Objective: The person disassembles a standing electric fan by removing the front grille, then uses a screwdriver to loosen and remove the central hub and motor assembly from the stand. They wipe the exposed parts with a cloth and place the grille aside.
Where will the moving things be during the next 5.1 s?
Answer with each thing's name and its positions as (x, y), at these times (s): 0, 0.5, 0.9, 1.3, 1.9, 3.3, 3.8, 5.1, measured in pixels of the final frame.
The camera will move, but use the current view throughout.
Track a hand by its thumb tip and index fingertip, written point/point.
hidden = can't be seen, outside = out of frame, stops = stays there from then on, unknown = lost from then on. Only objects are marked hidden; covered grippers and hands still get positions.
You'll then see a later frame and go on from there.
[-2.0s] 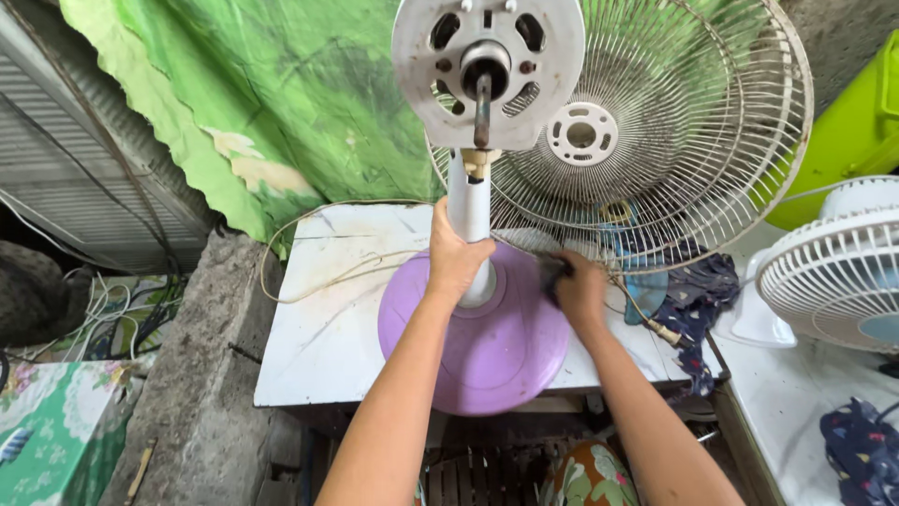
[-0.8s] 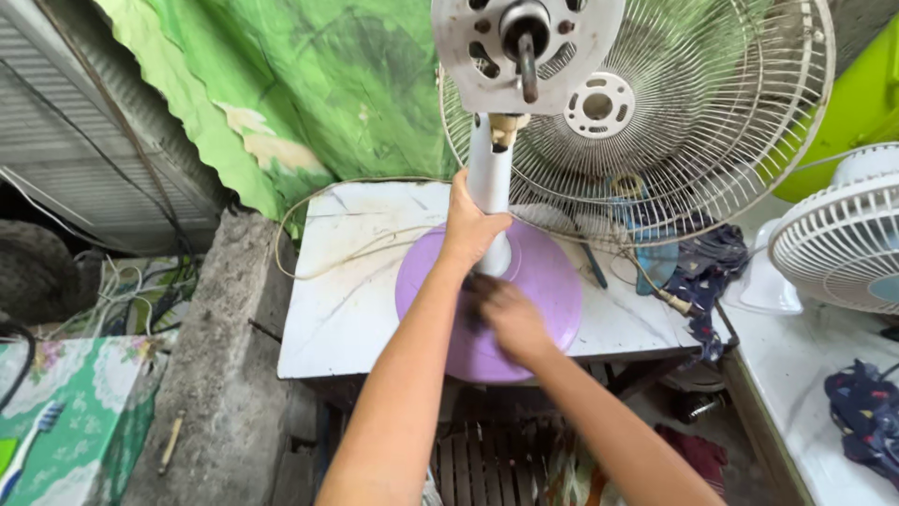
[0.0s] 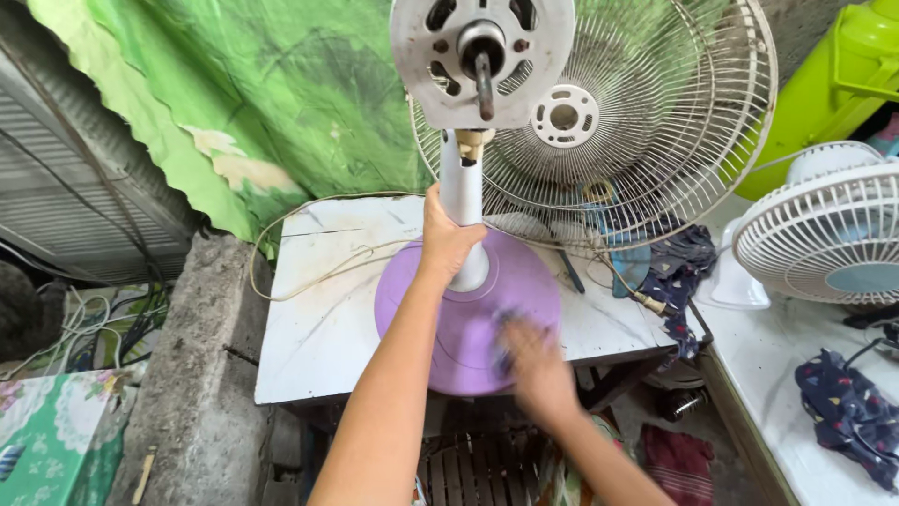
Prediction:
small dark wiping cloth: (506, 342) (520, 262) (536, 284) (530, 297) (435, 270) (448, 343) (441, 229) (442, 265)
left hand: (481, 224)/(451, 182) (483, 225)/(449, 181) (480, 227)/(446, 183) (469, 282)/(457, 246) (421, 281)/(421, 273) (445, 348)/(449, 344) (427, 231)/(439, 223) (441, 278)/(454, 268)
right hand: (521, 353)/(510, 322) (516, 275)/(517, 264) (539, 298)/(537, 267) (531, 316)/(520, 294) (540, 311)/(527, 298) (532, 308)/(517, 300) (524, 309)/(510, 299) (523, 311)/(507, 299)

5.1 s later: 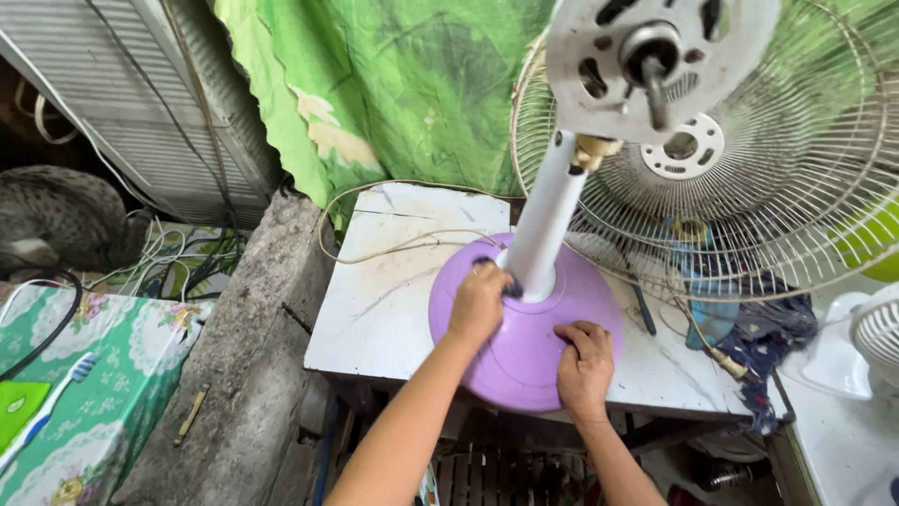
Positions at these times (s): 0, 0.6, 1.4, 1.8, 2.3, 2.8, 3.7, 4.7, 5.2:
small dark wiping cloth: (499, 277) (547, 333) (543, 303) (544, 321) (567, 291) (546, 290) (536, 307) (541, 307) (571, 318)
left hand: (495, 290)/(510, 283) (537, 329)/(538, 323) (494, 297)/(488, 300) (499, 303)/(492, 307) (522, 309)/(506, 275) (509, 307)/(507, 266) (505, 312)/(502, 273) (496, 309)/(480, 268) (493, 303)/(482, 267)
right hand: (574, 344)/(559, 328) (568, 322)/(567, 311) (606, 323)/(610, 293) (586, 331)/(595, 327) (586, 293)/(587, 279) (563, 285)/(560, 271) (555, 326)/(548, 314) (558, 312)/(548, 297) (576, 326)/(564, 314)

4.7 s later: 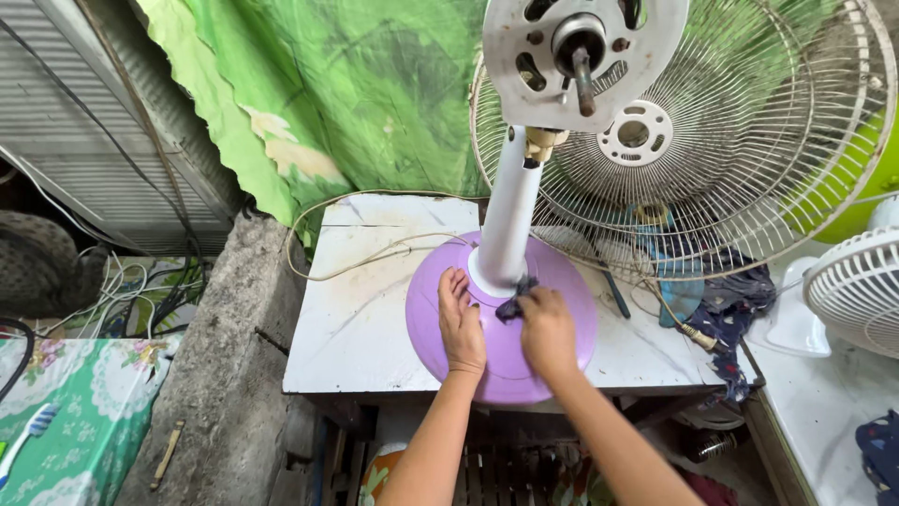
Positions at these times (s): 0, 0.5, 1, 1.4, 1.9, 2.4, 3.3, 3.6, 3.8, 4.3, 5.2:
small dark wiping cloth: (515, 299) (546, 307) (542, 290) (559, 368) (558, 262) (533, 248) (534, 249) (552, 359) (552, 359) (449, 357) (468, 336)
left hand: (472, 307)/(453, 270) (469, 301)/(454, 268) (491, 312)/(478, 278) (492, 312)/(478, 277) (494, 316)/(482, 282) (497, 313)/(487, 279) (495, 313)/(487, 279) (491, 310)/(485, 278) (484, 310)/(485, 280) (436, 342)/(433, 323) (466, 356)/(466, 341)
right hand: (532, 302)/(522, 289) (551, 313)/(539, 304) (558, 304)/(550, 294) (573, 373)/(562, 358) (571, 281)/(555, 266) (540, 256)/(531, 250) (546, 244)/(528, 233) (573, 383)/(553, 365) (573, 367)/(552, 352) (469, 386)/(456, 368) (521, 324)/(508, 300)

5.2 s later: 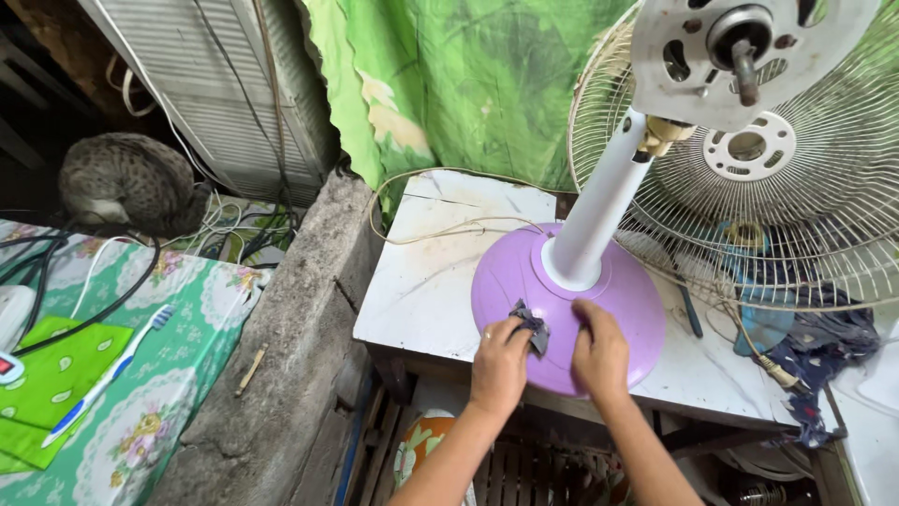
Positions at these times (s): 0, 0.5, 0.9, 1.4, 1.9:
small dark wiping cloth: (530, 326) (511, 242) (485, 286) (528, 248) (535, 237)
left hand: (523, 345)/(527, 330) (502, 250)/(511, 241) (480, 299)/(485, 288) (518, 248)/(531, 242) (524, 238)/(536, 233)
right hand: (585, 326)/(577, 300) (582, 336)/(572, 323) (579, 336)/(568, 322) stops

